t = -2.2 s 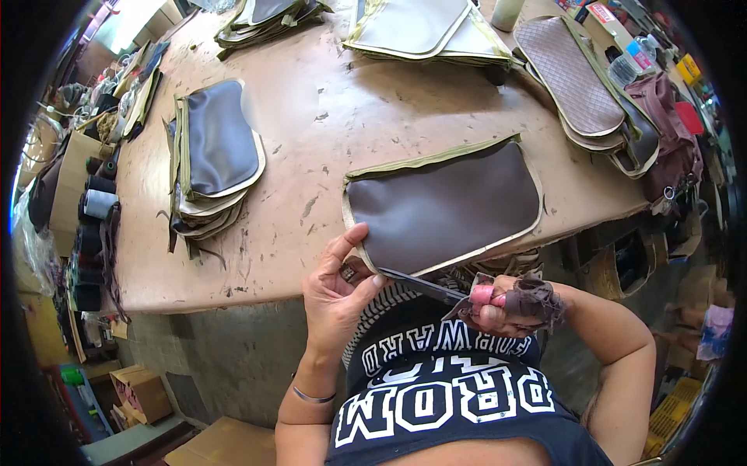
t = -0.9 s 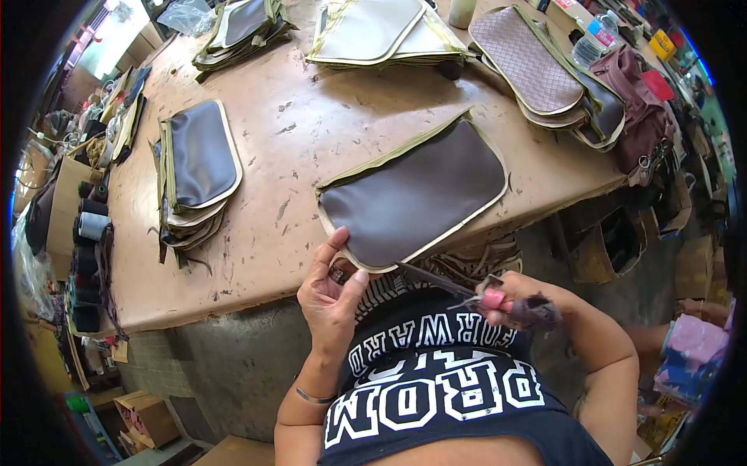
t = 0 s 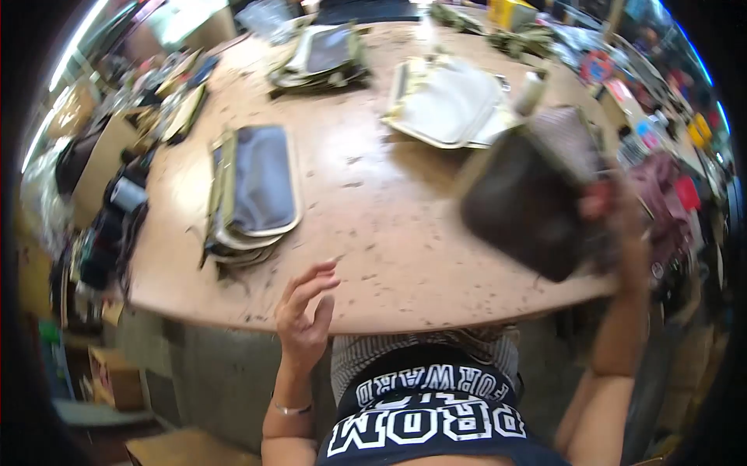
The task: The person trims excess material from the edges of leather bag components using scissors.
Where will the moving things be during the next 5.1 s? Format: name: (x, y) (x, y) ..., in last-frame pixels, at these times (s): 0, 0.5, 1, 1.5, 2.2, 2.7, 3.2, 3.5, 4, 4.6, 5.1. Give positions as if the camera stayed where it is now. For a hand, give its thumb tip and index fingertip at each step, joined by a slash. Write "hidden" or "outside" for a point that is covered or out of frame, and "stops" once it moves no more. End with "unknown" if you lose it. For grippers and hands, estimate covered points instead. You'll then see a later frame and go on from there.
large scissors with cloth-wrapped handles: (595, 200) (482, 236) (483, 236) (456, 196) (543, 265) (540, 269) (519, 301) (528, 277) (534, 279) stops
brown leather panel with olive zipper: (528, 204) (583, 173) stops
brown leather panel with olive zipper: (263, 178) (263, 178) (308, 178) (358, 208) (433, 290) (438, 297) (372, 273) (414, 315) (412, 315) stops
white panel with olive zipper: hidden hidden (243, 214) (261, 221) (278, 218) stops
left hand: (329, 296)/(334, 280) (236, 192)/(223, 192) (289, 197)/(287, 177) (309, 216)/(324, 195) (344, 274)/(340, 262) (397, 350)/(386, 327) (364, 332)/(355, 302) (403, 331)/(427, 314) (406, 337)/(429, 319) (406, 337)/(429, 318) (402, 332)/(418, 311)
right hand: (594, 191)/(593, 161) (494, 251)/(497, 228) (491, 250)/(494, 226) (412, 246)/(425, 234) (503, 313)/(516, 293) (502, 317)/(517, 283) (489, 338)/(494, 319) (498, 322)/(510, 294) (503, 329)/(513, 294) (497, 331)/(515, 300) (503, 318)/(511, 303)

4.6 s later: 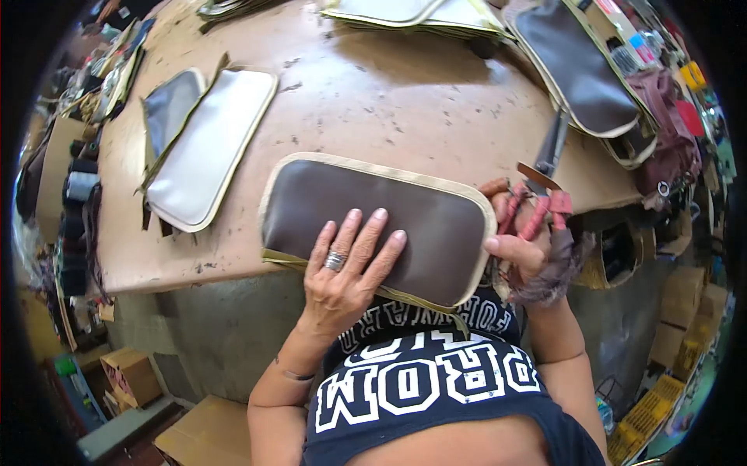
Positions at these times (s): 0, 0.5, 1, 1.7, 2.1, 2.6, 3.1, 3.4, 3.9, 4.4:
large scissors with cloth-wrapped handles: (540, 178) (541, 175) (503, 192) (495, 197) (472, 199) (497, 191) (491, 194) (494, 194) (494, 234) (461, 271)
brown leather panel with olive zipper: (377, 230) (370, 234) (260, 201) (264, 201) (311, 221) (346, 231) (393, 241) (399, 241) (316, 230) (315, 236)
left hand: (374, 261)/(399, 233) (365, 254)/(380, 224) (211, 239)/(235, 206) (231, 237)/(252, 207) (268, 278)/(298, 235) (349, 279)/(348, 250) (356, 250)/(352, 223) (352, 324)/(328, 277) (351, 285)/(364, 253) (339, 278)/(358, 262)
right hand: (492, 244)/(511, 201) (499, 226)/(507, 206) (463, 241)/(464, 239) (457, 250)/(465, 245) (421, 252)/(443, 258) (466, 237)/(468, 231) (458, 260)/(461, 218) (468, 270)/(458, 203) (485, 276)/(473, 266) (464, 341)/(443, 280)

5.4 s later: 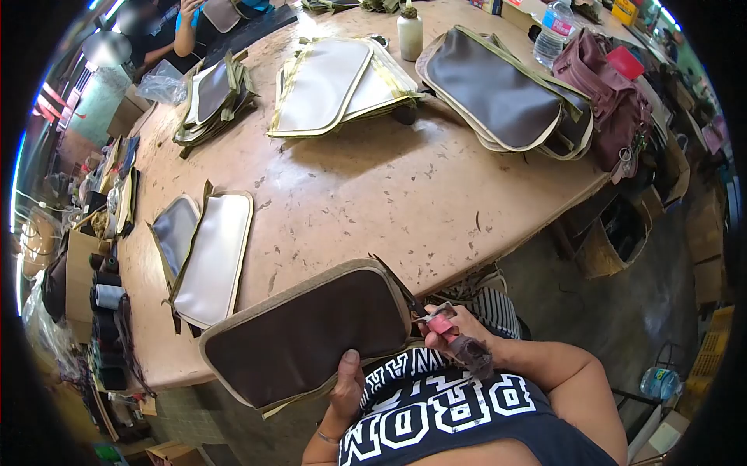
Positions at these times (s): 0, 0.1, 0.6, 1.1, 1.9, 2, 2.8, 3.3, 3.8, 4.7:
large scissors with cloth-wrapped handles: (423, 313) (422, 312) (427, 312) (435, 314) (448, 319) (447, 319) (449, 320) (442, 317) (435, 314) (423, 313)
brown leather panel with olive zipper: (307, 336) (308, 335) (306, 343) (301, 339) (306, 330) (309, 328) (322, 320) (330, 318) (334, 320) (316, 314)
left hand: (363, 354)/(368, 326) (363, 354)/(368, 326) (356, 360)/(356, 334) (347, 365)/(339, 339) (337, 366)/(325, 341) (340, 365)/(329, 340) (350, 362)/(341, 338) (359, 361)/(354, 341) (368, 370)/(365, 345) (320, 371)/(312, 331)
right hand: (414, 345)/(429, 334) (418, 342)/(432, 335) (426, 346)/(427, 322) (434, 343)/(438, 324) (451, 344)/(461, 330) (450, 349)/(457, 329) (457, 344)/(454, 329) (451, 339)/(451, 326) (441, 342)/(445, 321) (425, 345)/(426, 323)

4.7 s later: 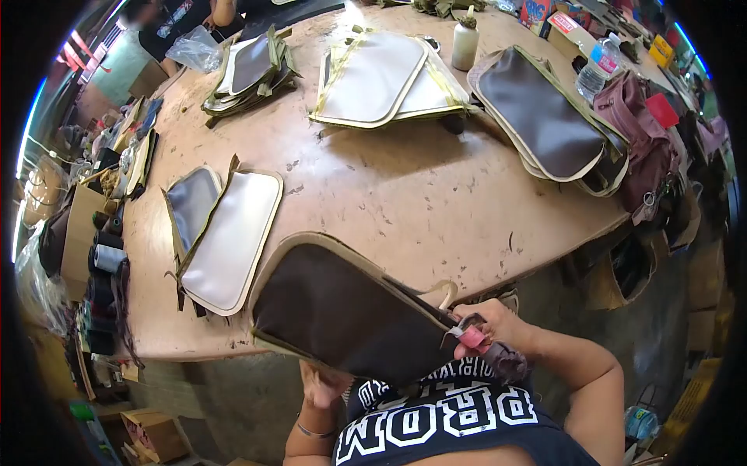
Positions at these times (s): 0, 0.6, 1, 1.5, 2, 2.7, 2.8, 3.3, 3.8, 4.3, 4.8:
large scissors with cloth-wrapped handles: (453, 325) (455, 314) (463, 316) (466, 315) (475, 311) (479, 300) (478, 297) (486, 291) (494, 293) (490, 293) (498, 292)
brown leather panel with olive zipper: (348, 315) (374, 311) (390, 317) (390, 318) (392, 319) (393, 325) (395, 327) (386, 326) (377, 328) (379, 336) (375, 336)
left hand: (346, 374)/(340, 332) (376, 347)/(362, 320) (392, 358)/(383, 333) (394, 359)/(384, 332) (398, 367)/(389, 332) (392, 372)/(385, 328) (394, 366)/(393, 338) (379, 371)/(375, 326) (362, 372)/(361, 323) (364, 365)/(362, 333) (351, 364)/(353, 343)
right hand: (451, 357)/(455, 336) (446, 341)/(465, 334) (452, 348)/(475, 337) (459, 346)/(473, 337) (466, 341)/(474, 331) (473, 336)/(479, 309) (472, 334)/(478, 302) (483, 330)/(492, 303) (494, 334)/(498, 301) (496, 334)/(501, 297) (509, 336)/(509, 303)

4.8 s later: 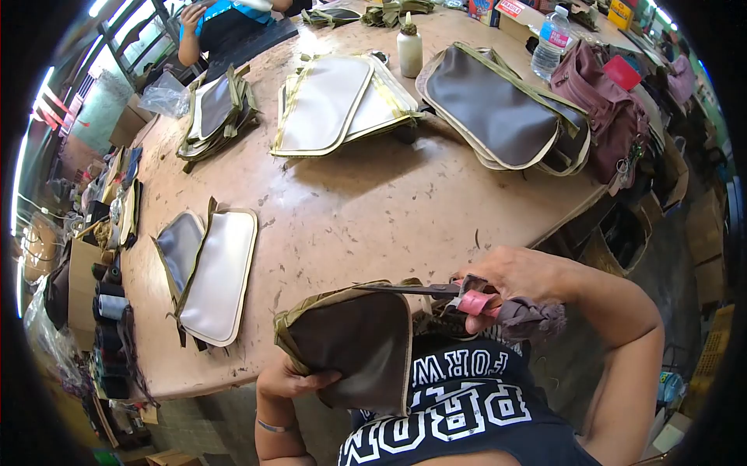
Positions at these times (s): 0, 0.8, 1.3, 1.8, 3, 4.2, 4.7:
large scissors with cloth-wrapped handles: (456, 292) (459, 292) (469, 270) (474, 267) (441, 337) (455, 348) (440, 349)
brown leather panel with olive zipper: (353, 348) (363, 346) (233, 301) (331, 284) (351, 289) stops
left hand: (334, 376)/(332, 357) (340, 377)/(342, 340) (246, 343)/(221, 316) (327, 324)/(306, 282) (334, 370)/(322, 344) (367, 362)/(354, 345) (362, 364)/(353, 342)
right hand: (472, 334)/(471, 302) (470, 323)/(480, 290) (472, 302)/(472, 283) (472, 282)/(477, 294) (444, 367)/(459, 349) (464, 364)/(479, 360) (443, 362)/(460, 360)

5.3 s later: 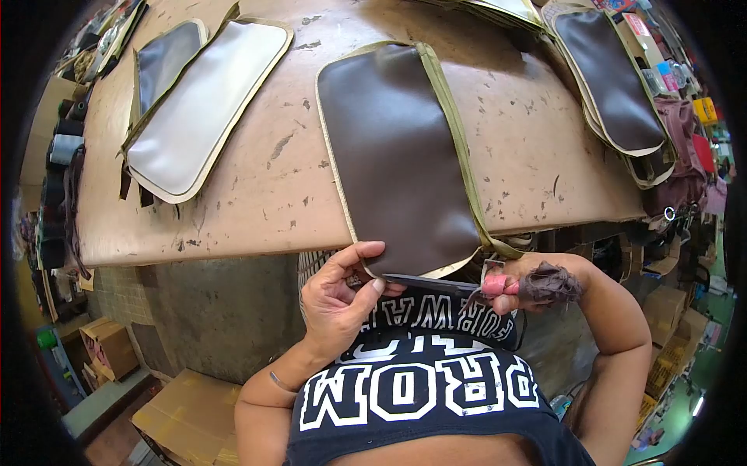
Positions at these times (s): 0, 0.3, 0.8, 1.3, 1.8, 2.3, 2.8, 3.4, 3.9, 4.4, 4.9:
large scissors with cloth-wrapped handles: (477, 289) (478, 294) (478, 300) (482, 306) (503, 331) (544, 279) (598, 262) (489, 257) (480, 254) (495, 264) (489, 258)
brown leather panel with olive zipper: (399, 162) (401, 164) (407, 168) (412, 168) (418, 172) (405, 182) (449, 164) (458, 137) (468, 146) (459, 147) (456, 144)
left hand: (379, 281)/(379, 244) (385, 279)/(385, 245) (394, 285)/(395, 246) (405, 286)/(404, 242) (416, 286)/(422, 251) (454, 318)/(466, 310) (320, 226)/(304, 182) (358, 160)/(340, 95) (394, 228)/(403, 167) (389, 233)/(369, 162) (385, 226)/(369, 155)
right hand: (486, 307)/(516, 309) (487, 322)/(512, 321) (489, 309)/(509, 322) (490, 313)/(512, 333) (508, 359)/(513, 335) (476, 289)/(504, 286) (547, 240)/(568, 246) (489, 292)/(491, 282) (484, 281)/(492, 295) (513, 280)/(522, 290) (507, 266)/(504, 276)

